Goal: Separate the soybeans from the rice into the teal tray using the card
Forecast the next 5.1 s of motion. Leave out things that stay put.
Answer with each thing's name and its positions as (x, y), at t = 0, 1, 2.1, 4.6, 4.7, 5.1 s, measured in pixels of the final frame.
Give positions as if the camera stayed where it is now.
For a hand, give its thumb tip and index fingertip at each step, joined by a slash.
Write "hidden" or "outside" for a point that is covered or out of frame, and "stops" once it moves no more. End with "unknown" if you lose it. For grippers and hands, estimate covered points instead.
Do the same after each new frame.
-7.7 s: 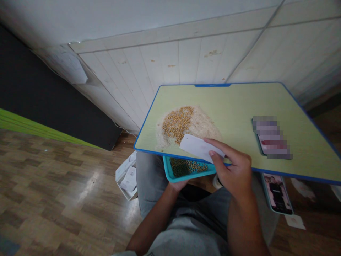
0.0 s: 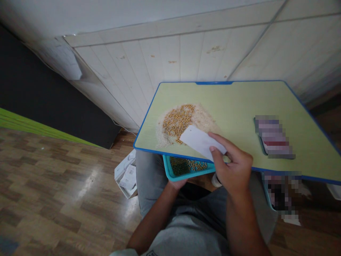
white card: (202, 143) (209, 137) (199, 143) (178, 148) (178, 148) (181, 147)
teal tray: (189, 167) (189, 168) (187, 167) (173, 165) stops
left hand: (175, 154)/(184, 147) (173, 155)/(182, 147) (175, 156)/(183, 147) (167, 155)/(171, 146) stops
right hand: (212, 147)/(207, 136) (219, 141)/(214, 129) (209, 146)/(199, 136) (192, 150)/(175, 146) (193, 150)/(176, 147) (195, 150)/(178, 145)

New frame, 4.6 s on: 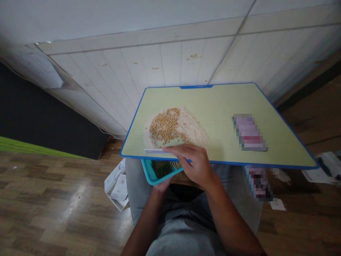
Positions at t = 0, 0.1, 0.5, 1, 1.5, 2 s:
white card: (163, 151) (163, 152) (166, 150) (171, 152) (176, 153) (178, 148)
teal tray: (165, 169) (165, 169) (165, 169) (170, 168) (174, 167) (177, 169)
left hand: (158, 160)/(161, 150) (157, 160)/(161, 150) (157, 160)/(162, 150) (161, 162)/(168, 152) (163, 160)/(171, 150) (166, 157)/(174, 148)
right hand: (177, 153)/(159, 150) (178, 152)/(161, 151) (180, 152)/(163, 148) (184, 152)/(169, 148) (187, 154)/(174, 148) (190, 150)/(177, 145)

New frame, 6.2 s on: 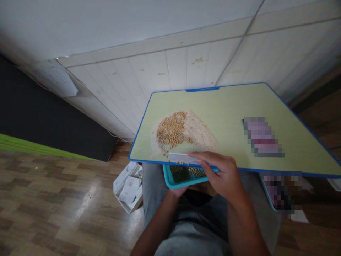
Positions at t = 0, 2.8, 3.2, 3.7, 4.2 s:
white card: (188, 159) (174, 156) (181, 154) (183, 151) (186, 151)
right hand: (201, 160)/(186, 156) (189, 160)/(171, 154) (193, 158)/(179, 150) (194, 155)/(181, 146) (198, 154)/(186, 146)

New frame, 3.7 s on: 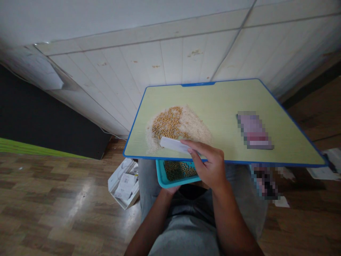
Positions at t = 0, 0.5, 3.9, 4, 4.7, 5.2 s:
white card: (179, 146) (182, 145) (184, 144) (184, 145) (186, 137) (189, 135)
right hand: (190, 149)/(177, 141) (194, 148)/(182, 140) (195, 148)/(185, 140) (195, 148)/(185, 140) (197, 140)/(185, 130) (198, 138)/(187, 126)

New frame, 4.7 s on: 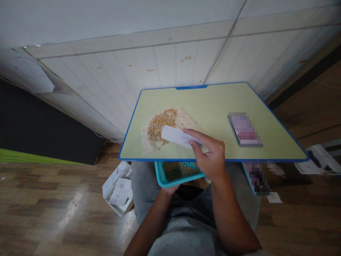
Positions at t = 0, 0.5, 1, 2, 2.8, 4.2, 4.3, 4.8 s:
white card: (181, 137) (184, 135) (192, 132) (195, 134) (191, 137) (181, 143) (181, 144) (177, 150)
right hand: (192, 140)/(181, 131) (192, 138)/(182, 126) (199, 135)/(195, 122) (203, 137)/(195, 126) (199, 140)/(192, 130) (190, 145)/(179, 137) (189, 145)/(179, 138) (187, 149)/(176, 144)

